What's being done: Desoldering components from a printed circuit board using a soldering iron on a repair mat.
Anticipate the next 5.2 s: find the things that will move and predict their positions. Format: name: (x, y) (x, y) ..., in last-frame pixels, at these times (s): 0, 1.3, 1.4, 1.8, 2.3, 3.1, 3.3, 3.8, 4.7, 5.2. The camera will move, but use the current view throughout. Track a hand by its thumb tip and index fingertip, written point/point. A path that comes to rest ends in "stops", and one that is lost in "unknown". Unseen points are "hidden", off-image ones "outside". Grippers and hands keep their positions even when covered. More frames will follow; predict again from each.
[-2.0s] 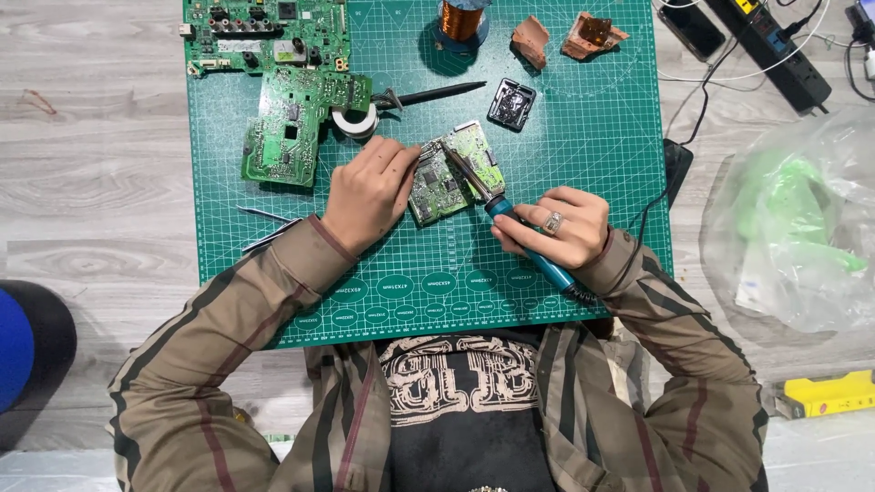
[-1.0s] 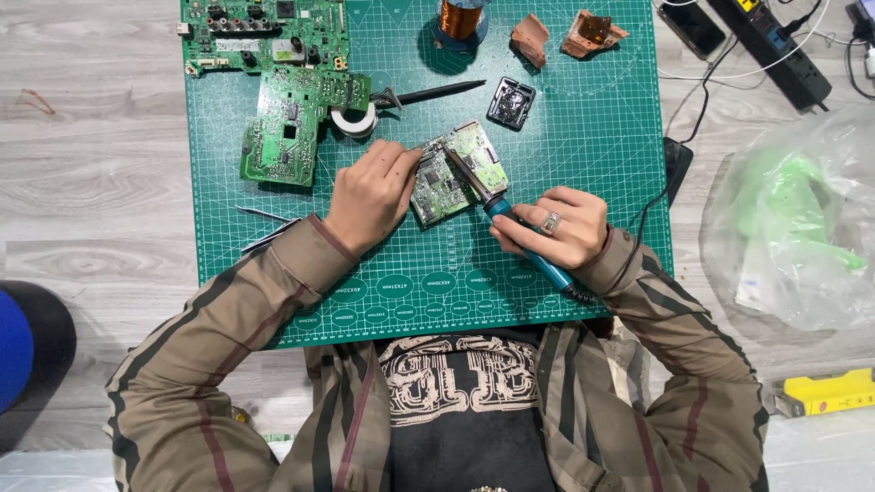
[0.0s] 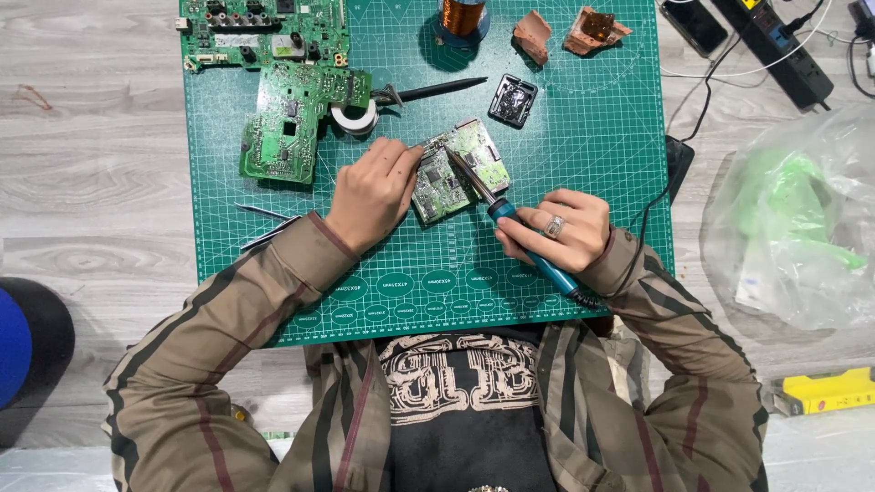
teal-handled soldering iron: (505, 213) (504, 214) (503, 212) (515, 210) (531, 199) (536, 192) (536, 192) (538, 190) (538, 191) (542, 185)
small square green circuit board: (458, 172) (458, 174) (458, 174) (457, 173) (462, 180) (460, 181) (460, 181) (463, 181) (468, 184) (473, 182)
left hand: (413, 154)/(417, 151) (414, 157)/(418, 152) (413, 156)/(417, 151) (414, 153)/(417, 148) (432, 185)/(441, 179) (408, 148)/(415, 152) (408, 151)/(412, 153) (412, 174)/(416, 170) (437, 150)/(429, 161) (438, 156)/(433, 163)
right hand: (505, 224)/(505, 224) (503, 224)/(505, 224) (502, 224)/(505, 223) (516, 222)/(518, 218) (533, 209)/(535, 206) (539, 200)/(541, 197) (539, 200)/(539, 196) (542, 201)/(541, 196) stops

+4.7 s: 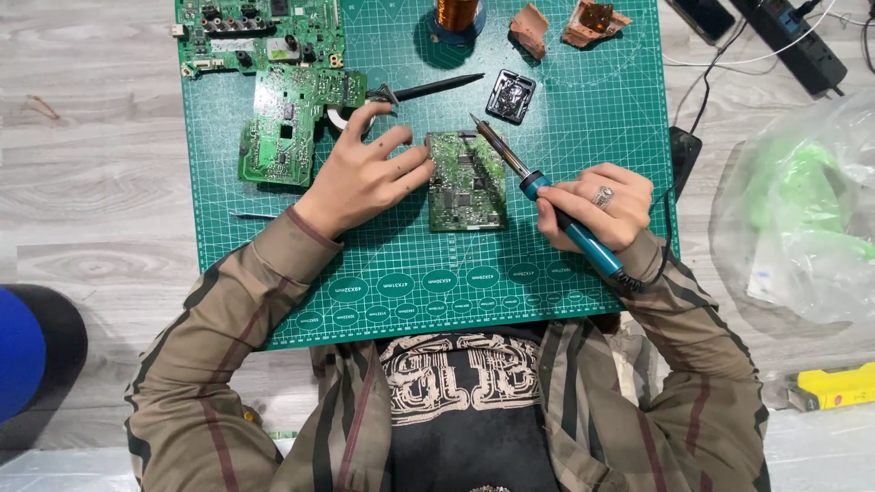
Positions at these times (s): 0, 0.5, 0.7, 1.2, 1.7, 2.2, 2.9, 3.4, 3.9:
teal-handled soldering iron: (537, 187) (541, 181) (541, 184) (542, 178) (550, 169) (545, 165) (541, 166) (543, 163) (549, 164)
small square green circuit board: (466, 182) (470, 180) (474, 183) (474, 178) (478, 176) (483, 180) stops
left hand: (433, 148)/(426, 159) (434, 154)/(430, 161) (432, 146)/(431, 157) (436, 146)/(444, 157) (436, 150)/(437, 156) (435, 159)/(444, 161) (436, 159)/(445, 161) (426, 150)/(423, 158) (398, 160)/(410, 171)
right hand: (540, 197)/(543, 192) (543, 192)/(545, 188) (544, 192)/(546, 189) (546, 184)/(547, 181) (554, 177)/(557, 175) (547, 177)/(548, 173) (542, 180)/(542, 175) (547, 178)/(545, 172) (549, 177)/(550, 173)

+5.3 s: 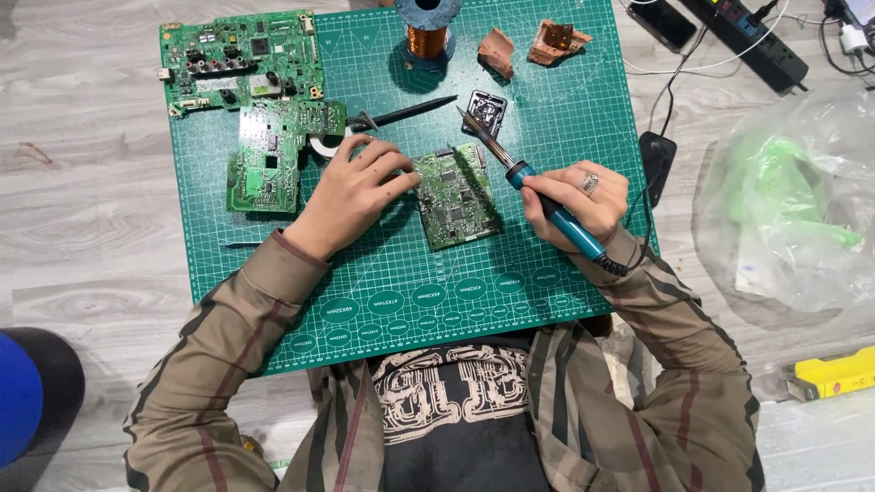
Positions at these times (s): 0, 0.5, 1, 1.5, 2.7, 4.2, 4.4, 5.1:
teal-handled soldering iron: (524, 176) (523, 180) (525, 174) (517, 179) (519, 175) (542, 164) (554, 166) (525, 280)
small square green circuit board: (457, 198) (458, 195) (457, 190) (454, 194) (454, 184) (445, 188) (445, 189) (434, 182)
left hand: (410, 164)/(417, 175) (413, 168)/(415, 178) (410, 176)/(412, 186) (420, 165)/(417, 178) (406, 178)/(414, 189) (419, 228)/(433, 213) (420, 225)/(433, 214) (409, 222)/(422, 213)
right hand: (525, 182)/(527, 181) (525, 183)/(526, 181) (525, 179)/(527, 177) (519, 185)/(520, 183) (521, 178)/(522, 178) (547, 167)/(546, 167) (560, 173)/(561, 173) (522, 296)/(521, 284)

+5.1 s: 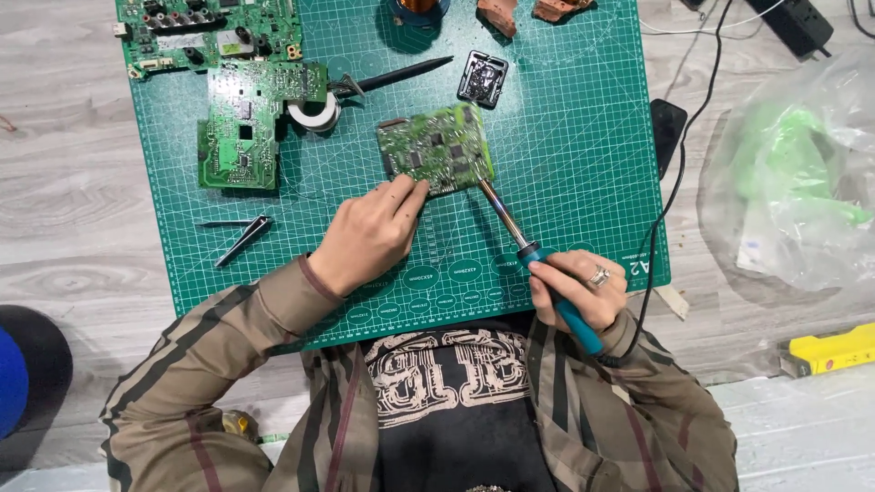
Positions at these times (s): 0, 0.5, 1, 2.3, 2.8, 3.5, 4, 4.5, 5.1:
teal-handled soldering iron: (533, 258) (512, 252) (509, 253) (511, 257) (510, 255) (510, 251) (511, 255) (506, 252) (514, 253)
right hand: (530, 275)/(529, 263) (513, 270)/(508, 262) (512, 270)/(507, 262) (512, 272)/(507, 265) (510, 270)/(507, 264) (512, 269)/(507, 260) (512, 271)/(508, 264) (510, 270)/(506, 263) (516, 267)/(512, 259)

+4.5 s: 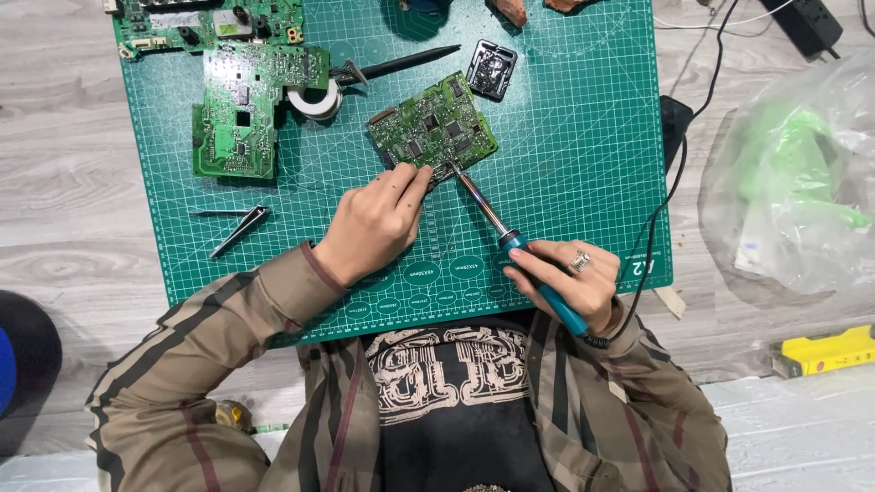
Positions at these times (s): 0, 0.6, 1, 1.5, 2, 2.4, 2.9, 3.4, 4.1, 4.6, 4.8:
teal-handled soldering iron: (513, 243) (520, 244) (520, 245) (528, 242) (645, 154) (610, 37) (593, 45) stops
small square green circuit board: (432, 133) (434, 130) (431, 131) (432, 131) (452, 138) (455, 127) stops
left hand: (413, 181)/(425, 166) (412, 181)/(425, 165) (411, 180)/(424, 165) (408, 178)/(422, 161) (383, 139)/(405, 124) (385, 133)/(404, 110) (397, 135)/(409, 116) (397, 135)/(406, 119) stops
right hand: (516, 261)/(513, 254) (523, 258)/(519, 251) (524, 259)/(520, 251) (529, 257)/(527, 249) (666, 144)/(652, 144) outside/(621, 22) outside/(603, 28) outside/(595, 32) stops

